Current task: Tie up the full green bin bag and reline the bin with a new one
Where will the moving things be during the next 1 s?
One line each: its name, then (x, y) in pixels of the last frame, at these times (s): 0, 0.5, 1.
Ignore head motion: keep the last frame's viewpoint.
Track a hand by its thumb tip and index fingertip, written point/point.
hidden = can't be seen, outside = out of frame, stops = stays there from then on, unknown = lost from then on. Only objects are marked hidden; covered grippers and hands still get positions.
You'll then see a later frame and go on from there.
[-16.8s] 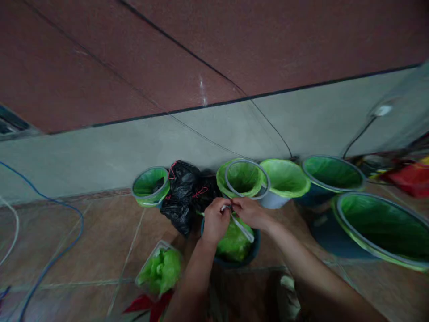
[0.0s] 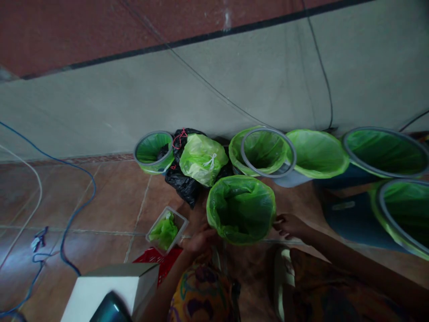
right hand: (275, 224)/(274, 223) (243, 203)/(244, 191) (242, 205)/(240, 204)

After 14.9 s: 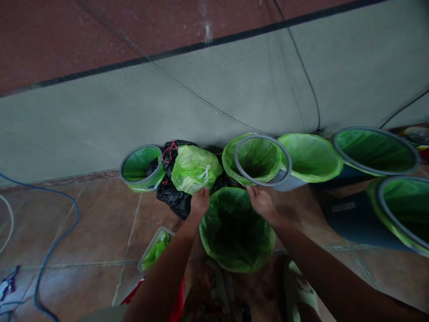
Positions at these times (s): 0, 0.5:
left hand: (206, 191)/(209, 194) (216, 200)/(214, 198)

